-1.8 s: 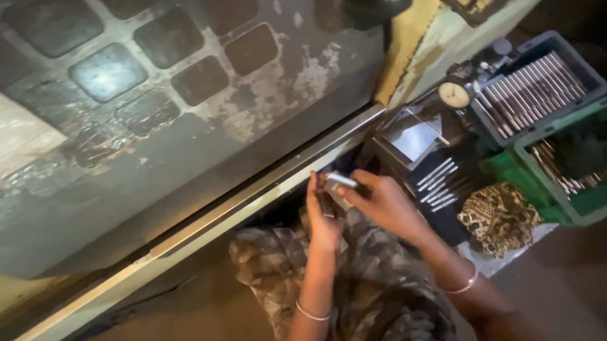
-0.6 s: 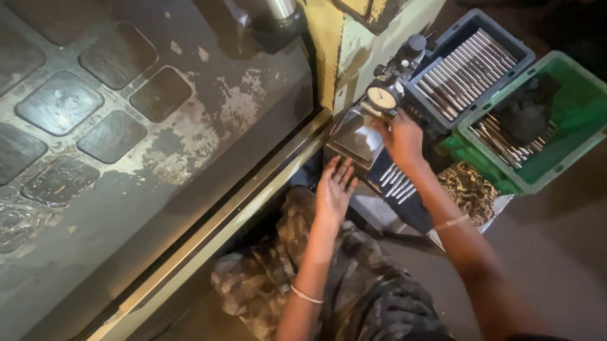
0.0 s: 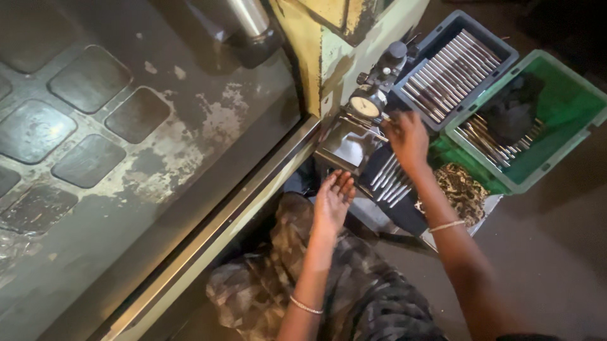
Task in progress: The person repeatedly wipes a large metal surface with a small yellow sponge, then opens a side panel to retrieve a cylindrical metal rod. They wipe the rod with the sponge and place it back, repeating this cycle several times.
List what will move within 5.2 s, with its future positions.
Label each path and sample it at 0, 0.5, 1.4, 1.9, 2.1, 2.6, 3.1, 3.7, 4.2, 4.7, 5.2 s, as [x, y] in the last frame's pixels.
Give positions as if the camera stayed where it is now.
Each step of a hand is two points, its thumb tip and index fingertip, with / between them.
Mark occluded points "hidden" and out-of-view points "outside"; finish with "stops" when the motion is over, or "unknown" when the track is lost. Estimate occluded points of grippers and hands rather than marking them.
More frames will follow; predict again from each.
machined steel rod: hidden hidden [379, 185] [288, 222] [225, 227] outside outside outside outside outside outside
left hand: [332, 178]/[338, 173] [358, 179]/[364, 173] [354, 194]/[357, 193] [248, 231]/[245, 195] [166, 251]/[144, 197] outside outside outside outside outside outside
right hand: [387, 123]/[393, 115] [419, 99]/[418, 92] [383, 175]/[389, 170] [265, 224]/[258, 202] [192, 228]/[177, 209] outside outside outside outside outside outside

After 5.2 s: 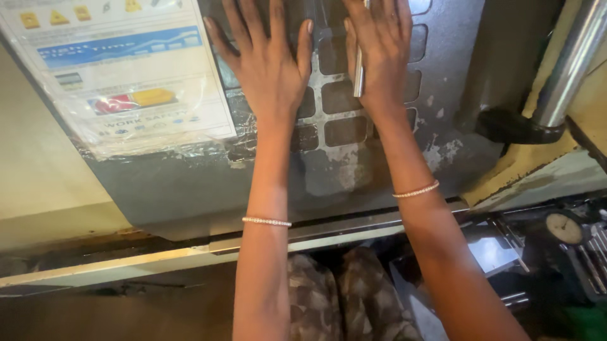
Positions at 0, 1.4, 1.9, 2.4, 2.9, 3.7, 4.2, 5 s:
machined steel rod: [360, 55] [359, 56] [355, 68] stops
left hand: [307, 21]/outside [303, 25]/outside [303, 25]/[270, 1] [302, 26]/[269, 2] [309, 42]/[280, 13] [307, 50]/[281, 12] stops
right hand: [350, 20]/outside [347, 25]/outside [347, 30]/[346, 9] [345, 31]/[343, 8] [342, 32]/[344, 5] [342, 39]/[346, 6] stops

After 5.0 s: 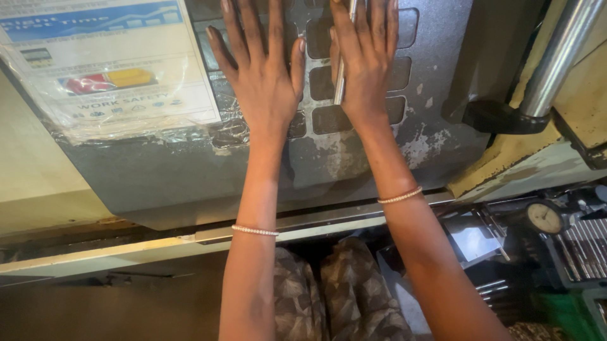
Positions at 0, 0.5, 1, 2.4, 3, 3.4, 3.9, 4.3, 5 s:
left hand: [301, 37]/outside [300, 38]/outside [288, 36]/outside [310, 46]/[274, 3] [289, 40]/[275, 0] stops

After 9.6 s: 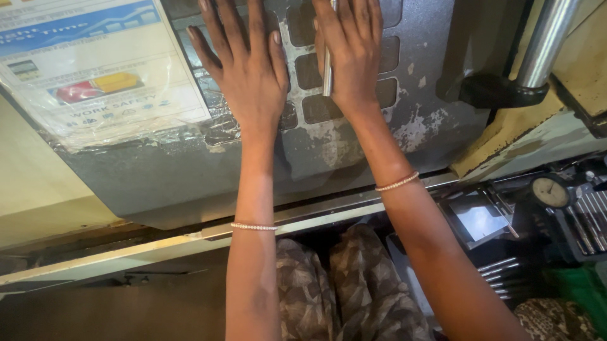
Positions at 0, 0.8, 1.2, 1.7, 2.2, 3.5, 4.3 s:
machined steel rod: [328, 52] [327, 64] [332, 50] [330, 40] [327, 53] [326, 42] [319, 76]
left hand: [272, 31]/outside [271, 32]/[250, 3] [275, 31]/outside [272, 30]/outside [271, 32]/outside [286, 37]/[246, 7] [299, 41]/[250, 28]
right hand: [320, 20]/outside [324, 32]/[319, 21] [323, 23]/outside [318, 26]/outside [316, 27]/outside [314, 35]/outside [317, 56]/[319, 49]

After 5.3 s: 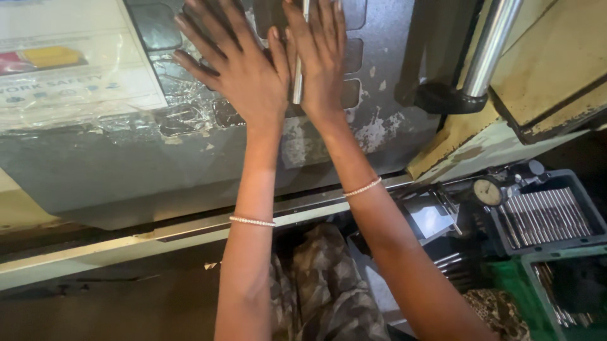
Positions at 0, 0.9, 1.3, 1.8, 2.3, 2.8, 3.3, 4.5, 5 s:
machined steel rod: [301, 53] [303, 49] [304, 51] [305, 51] [305, 51] [307, 52] [353, 111] [485, 201] [428, 190]
gray sliding machine door with handle: [232, 109] [232, 109] [232, 109] [232, 109] [232, 109] [232, 109] [232, 109] [232, 119] [140, 123]
left hand: [271, 27]/outside [278, 36]/outside [271, 38]/[238, 1] [267, 44]/[240, 1] [267, 45]/[242, 1] [268, 45]/[243, 3] [276, 52]/[257, 10] [459, 50]/[439, 49] [329, 58]/[319, 61]
right hand: [285, 32]/outside [291, 35]/[293, 5] [292, 37]/[293, 6] [293, 35]/[294, 7] [295, 34]/[294, 6] [294, 35]/[295, 8] [344, 97]/[347, 73] [494, 175]/[472, 184] [425, 163]/[417, 170]

